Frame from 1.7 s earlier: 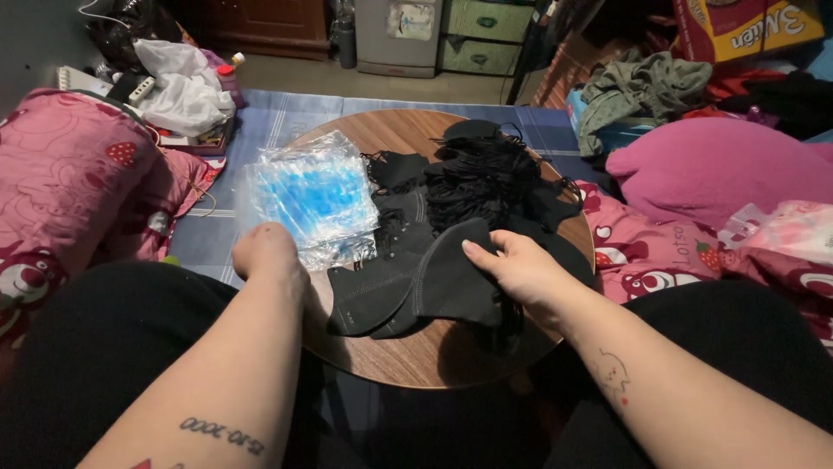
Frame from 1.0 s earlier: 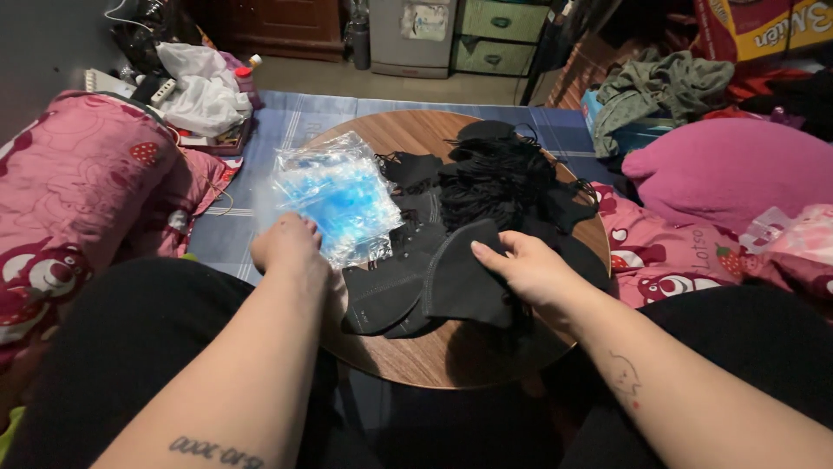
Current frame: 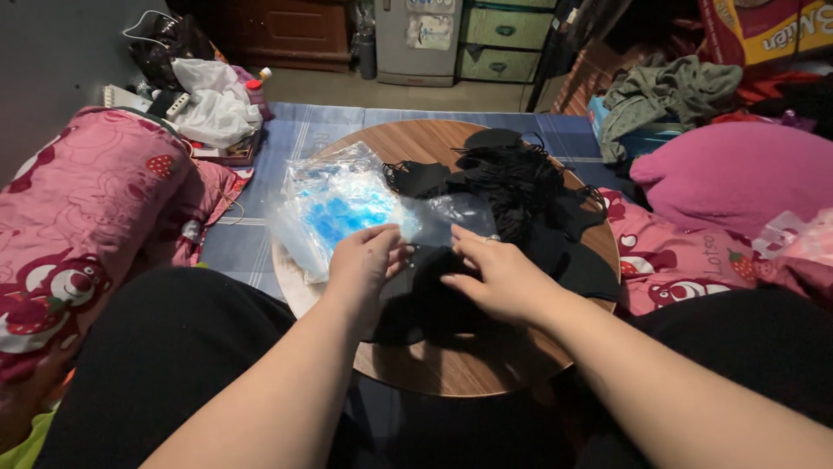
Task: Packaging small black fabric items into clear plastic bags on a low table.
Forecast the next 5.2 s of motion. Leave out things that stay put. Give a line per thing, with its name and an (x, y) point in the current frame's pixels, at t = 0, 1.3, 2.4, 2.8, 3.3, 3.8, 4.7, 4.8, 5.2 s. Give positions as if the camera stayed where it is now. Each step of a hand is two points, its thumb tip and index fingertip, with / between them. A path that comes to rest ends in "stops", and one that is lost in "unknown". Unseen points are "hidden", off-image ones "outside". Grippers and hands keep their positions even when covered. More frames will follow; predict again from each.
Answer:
stack of black fabric masks: (445, 294) (436, 300) (430, 302) (432, 300) (437, 296) (436, 302) (424, 307) (424, 306) (435, 299)
clear plastic bag: (423, 221) (426, 229) (428, 230) (429, 230) (424, 230) (424, 235) (414, 234) (414, 240) (412, 219)
left hand: (403, 236)/(398, 232) (410, 240)/(394, 224) (403, 247)/(387, 227) (400, 238)/(399, 249) (362, 253)/(349, 264) (403, 227)/(380, 259) (380, 268)/(371, 282) (369, 257)/(361, 269) (345, 250)/(345, 262)
right hand: (448, 283)/(455, 263) (441, 296)/(440, 278) (440, 297)/(437, 279) (443, 294)/(442, 274) (448, 288)/(448, 264) (446, 293)/(439, 271) (440, 306)/(421, 259) (443, 304)/(432, 280) (437, 293)/(436, 269)

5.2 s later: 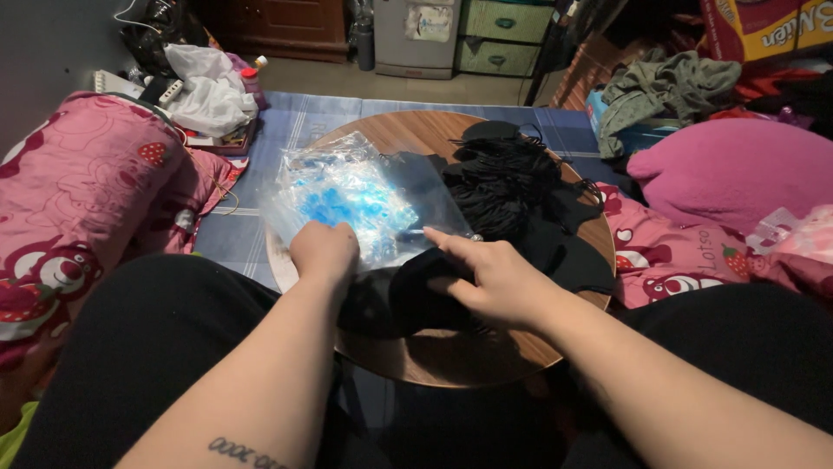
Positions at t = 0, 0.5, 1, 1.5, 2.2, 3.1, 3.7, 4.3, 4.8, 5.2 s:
stack of black fabric masks: (429, 289) (437, 291) (461, 255) (465, 262) (465, 262) (467, 240) (462, 258) (455, 283) (470, 311) (465, 307)
clear plastic bag: (407, 208) (409, 210) (418, 214) (422, 223) (432, 215) (426, 230) (441, 206) (419, 189) (442, 219) (450, 217)
left hand: (340, 240)/(340, 253) (336, 224)/(337, 234) (371, 217)/(374, 213) (385, 220)/(389, 219) (370, 207)/(373, 213) (394, 226)/(389, 231) (372, 214)/(386, 216) (404, 197)/(404, 221) (433, 232)/(439, 244) (447, 240)/(457, 232)
right hand: (432, 283)/(431, 259) (441, 278)/(444, 255) (466, 232)/(468, 222) (475, 235)/(473, 223) (475, 236)/(475, 225) (480, 214)/(482, 203) (462, 232)/(469, 220) (444, 262)/(436, 232) (458, 278)/(444, 235) (458, 269)/(451, 239)

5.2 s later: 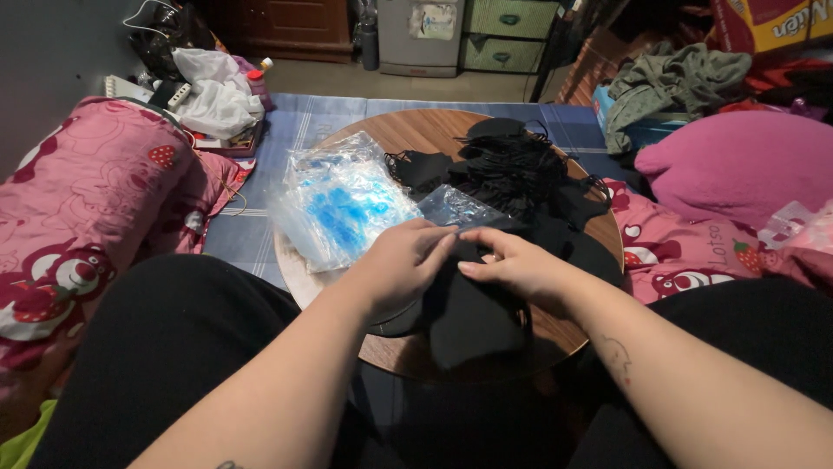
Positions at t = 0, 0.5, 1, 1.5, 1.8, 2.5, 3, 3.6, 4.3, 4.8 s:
stack of black fabric masks: (471, 306) (485, 307) (472, 304) (479, 281) (482, 273) (486, 261) (486, 256) (472, 234) (465, 252) (467, 246)
clear plastic bag: (456, 216) (453, 217) (446, 210) (452, 211) (454, 208) (463, 215) (469, 219) (476, 227) (478, 243) (480, 240)
left hand: (453, 239)/(462, 231) (445, 231)/(449, 239) (454, 235)/(458, 236) (458, 238)/(465, 228) (460, 243)/(468, 232) (466, 237)/(473, 222) (478, 240)/(487, 223) (551, 294)/(561, 270) (444, 216)/(423, 240) (472, 231)/(453, 248)
right hand: (464, 268)/(457, 238) (473, 274)/(465, 235) (460, 266)/(452, 255) (470, 240)/(463, 255) (475, 231)/(479, 252) (481, 226)/(484, 239) (478, 217)/(481, 220) (505, 221)/(509, 231) (462, 233)/(468, 224) (459, 234)/(470, 230)

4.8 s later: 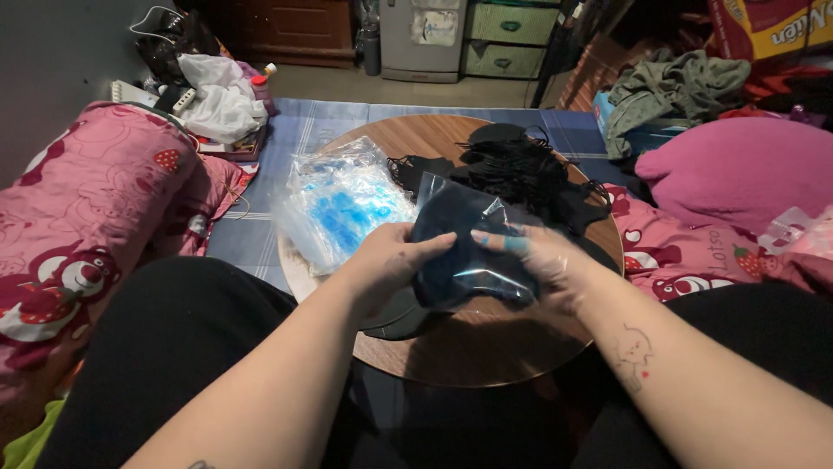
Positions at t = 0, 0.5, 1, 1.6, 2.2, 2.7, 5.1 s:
stack of black fabric masks: (469, 250) (449, 216) (454, 232) (465, 220) (497, 257) (461, 230) hidden
clear plastic bag: (482, 245) (466, 214) (476, 233) (483, 210) (500, 248) (463, 224) hidden
left hand: (474, 236)/(455, 252) (432, 199)/(426, 217) (445, 215)/(435, 232) (477, 217)/(463, 217) (473, 252)/(464, 252) (459, 224)/(453, 233) (370, 237)/(387, 241)
right hand: (461, 238)/(472, 234) (531, 190)/(527, 213) (510, 234)/(517, 218) (502, 191)/(504, 191) (537, 177)/(539, 197) (489, 210)/(479, 238) unknown

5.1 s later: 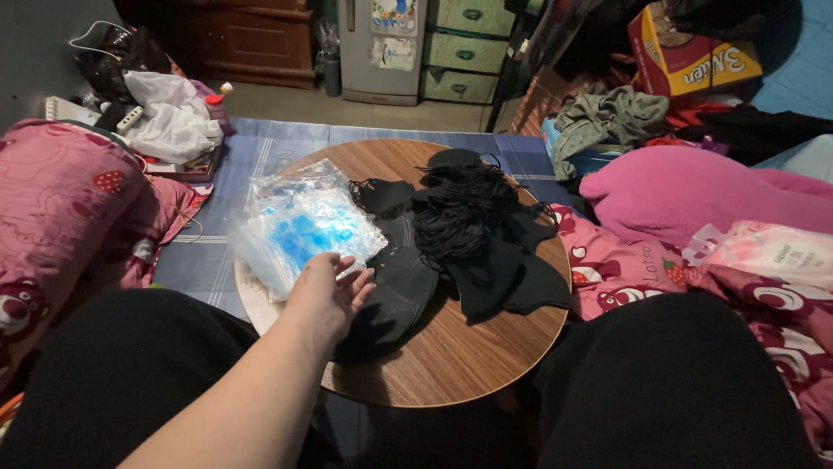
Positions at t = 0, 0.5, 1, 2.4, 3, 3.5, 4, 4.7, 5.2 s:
black fabric mask: (487, 280) (487, 280) (487, 280) (495, 272) (529, 225) (446, 303) (427, 277) (413, 270) (413, 278)
left hand: (334, 259)/(351, 262) (340, 262)/(356, 267) (347, 272)/(360, 272) (358, 275)/(371, 277) (353, 276)/(369, 275) (446, 240)/(465, 268) (450, 257)/(445, 275) (428, 246)/(414, 261) (430, 256)/(417, 272)

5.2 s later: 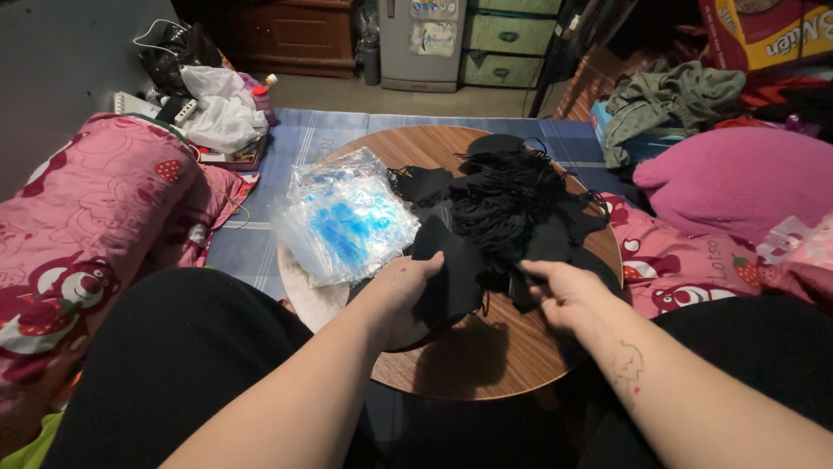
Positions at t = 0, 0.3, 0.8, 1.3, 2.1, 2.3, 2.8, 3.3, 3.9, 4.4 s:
black fabric mask: (448, 271) (445, 269) (444, 269) (444, 271) (443, 272) (446, 284) (464, 291) (466, 292) (465, 288) (440, 267)
black fabric mask: (549, 254) (562, 229) (557, 241) (574, 205) (471, 284) (468, 290) (475, 286) (477, 288) (474, 284) (447, 266)
left hand: (466, 248)/(452, 265) (470, 252)/(456, 269) (475, 266)/(460, 270) (461, 272)/(455, 273) (462, 248)/(468, 259) (451, 206)/(486, 255) (493, 265)/(483, 274) (494, 270)/(484, 277) (491, 274)/(483, 277) (451, 252)/(438, 253)
right hand: (518, 265)/(527, 270) (549, 249)/(562, 245) (573, 213)/(568, 239) (595, 201)/(603, 210) (477, 240)/(476, 214) (464, 253)/(472, 233) (472, 242)/(488, 236) (470, 251)/(485, 241) (497, 231)/(501, 231) (539, 276)/(560, 287)

